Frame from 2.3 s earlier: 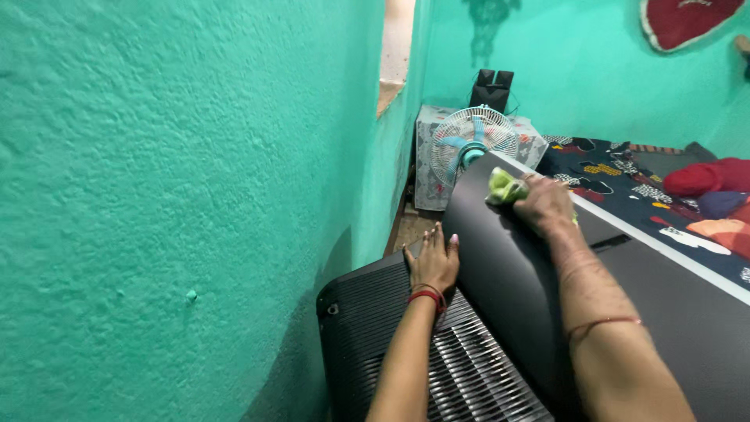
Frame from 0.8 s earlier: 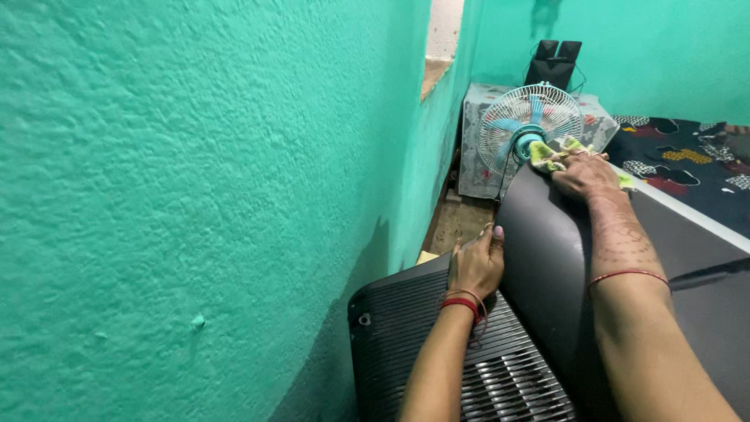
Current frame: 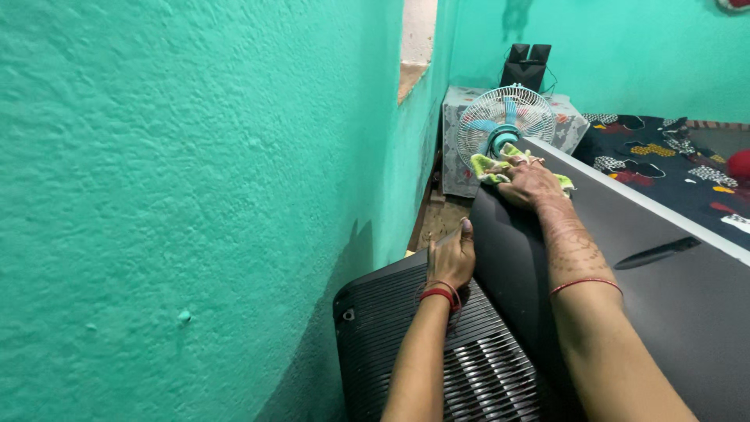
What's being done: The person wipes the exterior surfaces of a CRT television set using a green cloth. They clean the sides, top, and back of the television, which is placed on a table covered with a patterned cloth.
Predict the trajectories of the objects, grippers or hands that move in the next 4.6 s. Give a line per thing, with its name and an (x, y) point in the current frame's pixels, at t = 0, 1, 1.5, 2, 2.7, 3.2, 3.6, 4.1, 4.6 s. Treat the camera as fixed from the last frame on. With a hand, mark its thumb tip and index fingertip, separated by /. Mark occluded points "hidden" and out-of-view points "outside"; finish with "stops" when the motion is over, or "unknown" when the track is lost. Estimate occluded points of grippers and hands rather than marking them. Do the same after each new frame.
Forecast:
green and white cloth: (506, 168) (497, 178) (486, 193) (466, 234) (641, 197) (601, 198) (590, 203) (573, 210) (559, 219)
left hand: (468, 224)/(468, 220) (457, 218)/(457, 213) (460, 221)/(434, 198) (416, 233)/(394, 218) (490, 241)/(462, 226) (503, 242)/(468, 228) (506, 244)/(470, 229) (511, 247)/(491, 222) (506, 248)/(486, 220)
right hand: (504, 188)/(492, 171) (489, 196)/(492, 184) (474, 216)/(485, 203) (450, 265)/(458, 249) (613, 216)/(616, 181) (581, 218)/(590, 196) (571, 224)/(574, 201) (557, 235)/(559, 210) (539, 247)/(543, 222)

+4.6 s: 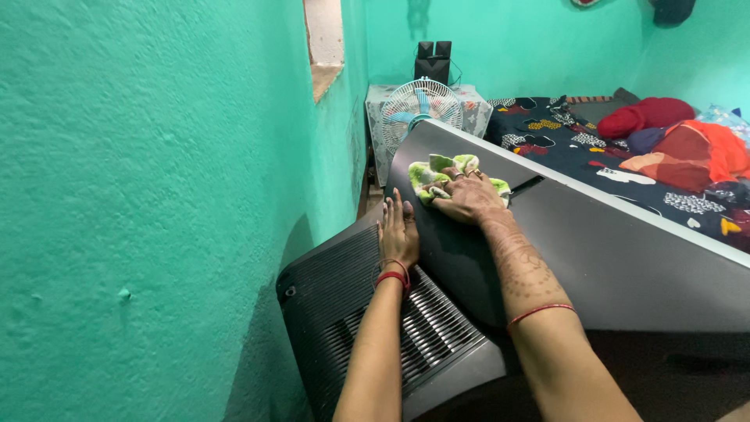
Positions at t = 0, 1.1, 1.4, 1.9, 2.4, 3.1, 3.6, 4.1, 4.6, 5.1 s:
green and white cloth: (445, 177) (434, 240) (458, 184) (481, 196) (493, 189) (529, 171) (572, 185) (561, 193) (535, 207) (514, 217)
left hand: (409, 206)/(393, 189) (385, 208)/(377, 194) (447, 195)/(401, 163) (450, 175)/(435, 171) (492, 205)/(483, 148) (513, 198)/(503, 164) (467, 220)/(441, 203) (466, 224)/(440, 206) stops
right hand: (433, 201)/(437, 182) (429, 262)/(424, 245) (481, 146)/(468, 152) (518, 136)/(518, 142) (529, 135)/(521, 129) (530, 161)/(528, 146) (569, 199)/(580, 176) (555, 207)/(559, 193) (526, 224)/(532, 206) (506, 240)/(511, 216)

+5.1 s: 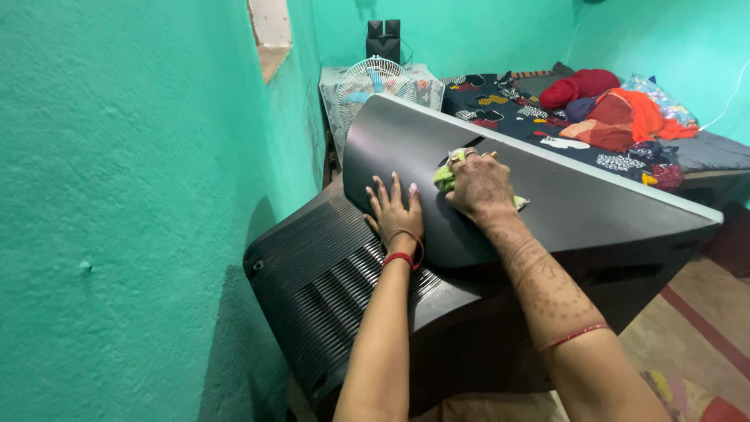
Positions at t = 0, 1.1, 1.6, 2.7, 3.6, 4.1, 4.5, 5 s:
green and white cloth: (457, 171) (419, 215) (519, 176) (512, 193) (465, 228) (450, 277) (675, 195) (636, 208)
left hand: (414, 188)/(392, 173) (389, 194)/(363, 177) (418, 198)/(398, 176) (436, 207)/(430, 192) (422, 215)/(422, 198) (418, 220)/(416, 208) (497, 252)/(465, 205) (477, 238)/(460, 204)
right hand: (451, 193)/(455, 171) (427, 236)/(419, 214) (518, 188)/(503, 150) (500, 221)/(504, 182) (455, 267)/(453, 230) (455, 302)/(448, 289) (662, 218)/(676, 188) (624, 234)/(639, 215)

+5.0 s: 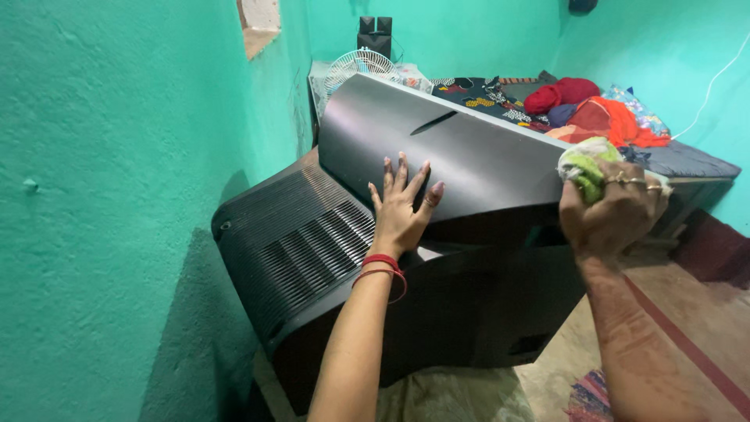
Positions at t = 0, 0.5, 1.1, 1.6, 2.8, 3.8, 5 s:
green and white cloth: (592, 166) (566, 172) (521, 182) (466, 193) (620, 238) (621, 216) (512, 236)
left hand: (440, 190)/(428, 163) (436, 185)/(425, 162) (432, 184)/(424, 163) (426, 185)/(424, 166) (467, 182)/(456, 156) (531, 164)/(527, 156) (505, 169)/(504, 156)
right hand: (580, 192)/(595, 173) (555, 190)/(571, 176) (502, 194)/(516, 179) (445, 210)/(459, 193) (606, 261)/(631, 235) (590, 222)/(642, 198) (474, 248)/(509, 218)

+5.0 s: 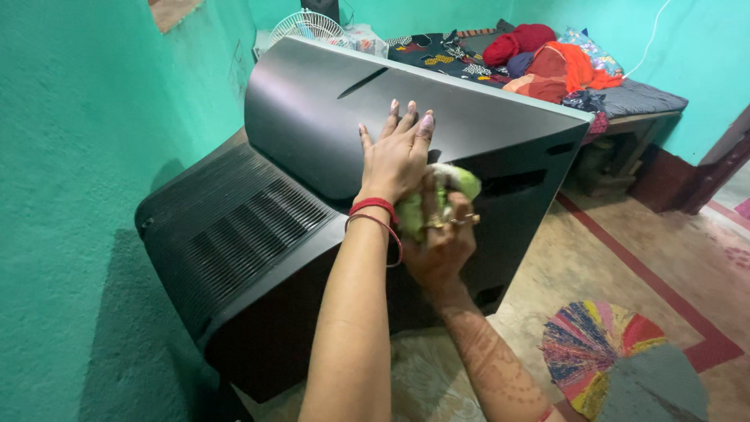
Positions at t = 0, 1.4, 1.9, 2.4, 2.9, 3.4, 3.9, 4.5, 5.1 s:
green and white cloth: (436, 197) (409, 212) (541, 199) (509, 192) (500, 204) (505, 214) (565, 171) (513, 213) (534, 208)
left hand: (429, 125)/(431, 112) (430, 136)/(433, 115) (467, 145)/(429, 113) (460, 136)/(429, 111) (461, 131)/(431, 112) (492, 122)/(429, 115) (501, 125)/(439, 103) (507, 160)/(489, 117) (508, 163)/(491, 118)
right hand: (400, 214)/(430, 178) (371, 240)/(388, 210) (520, 220)/(554, 187) (480, 212)/(509, 185) (482, 229)/(494, 192) (499, 226)/(501, 208) (547, 187)/(567, 149) (508, 231)/(501, 209) (514, 219)/(550, 187)

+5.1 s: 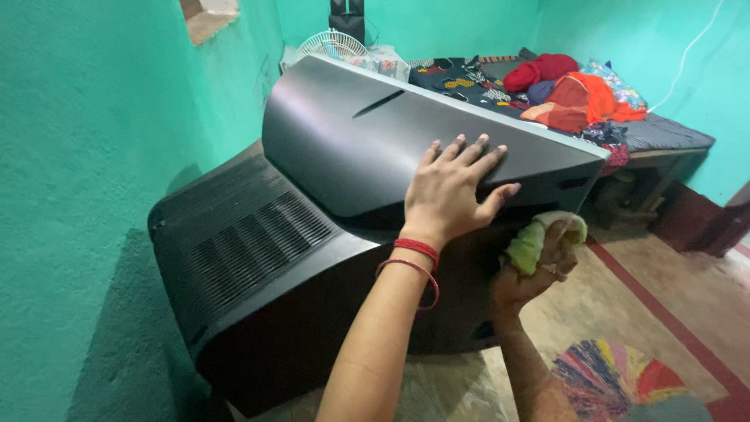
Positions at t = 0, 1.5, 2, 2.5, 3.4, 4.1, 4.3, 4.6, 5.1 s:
green and white cloth: (543, 240) (479, 294) (522, 287) (493, 301) (485, 342) (483, 333) (476, 334) (446, 342) (453, 291)
left hand: (516, 193)/(501, 147) (501, 224)/(509, 186) (485, 257)/(495, 224) (487, 257)/(497, 224) (496, 279)/(507, 250) (493, 280)/(504, 250) (493, 280)/(504, 251) (490, 282)/(502, 253) (419, 251)/(425, 206)
right hand: (522, 250)/(560, 220) (476, 316)/(453, 294) (486, 302)/(525, 284) (456, 316)/(479, 301) (482, 357)/(464, 338) (447, 346)/(468, 327) (434, 351)/(453, 332) (425, 350)/(441, 329) (434, 307)/(460, 284)

